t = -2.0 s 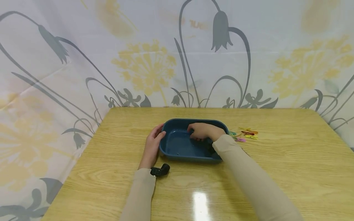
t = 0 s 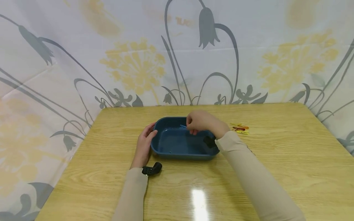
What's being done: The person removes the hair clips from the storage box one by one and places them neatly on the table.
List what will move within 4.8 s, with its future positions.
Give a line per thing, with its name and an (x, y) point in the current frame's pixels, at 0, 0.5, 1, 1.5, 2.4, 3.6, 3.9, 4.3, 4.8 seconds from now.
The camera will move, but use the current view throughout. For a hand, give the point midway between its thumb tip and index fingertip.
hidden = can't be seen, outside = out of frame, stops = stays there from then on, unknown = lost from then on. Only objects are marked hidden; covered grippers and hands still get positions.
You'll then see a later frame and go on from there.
blue hair clip: (184, 126) (186, 128) (191, 128) (198, 127) (201, 127) (224, 120) (226, 121) (230, 123) (228, 126)
right hand: (189, 128) (191, 126) (196, 127) (204, 126) (206, 126) (227, 122) (230, 122) (232, 123) (233, 126)

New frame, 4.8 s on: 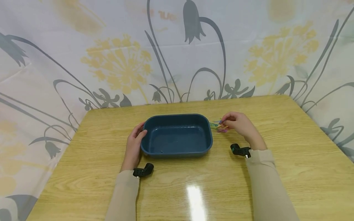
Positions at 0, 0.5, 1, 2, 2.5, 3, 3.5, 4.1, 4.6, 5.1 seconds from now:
blue hair clip: (217, 122) (223, 124) (225, 124) (228, 124) (231, 124) (228, 126) stops
right hand: (223, 121) (228, 121) (229, 124) (231, 124) (233, 123) (232, 125) (232, 127) (232, 130) stops

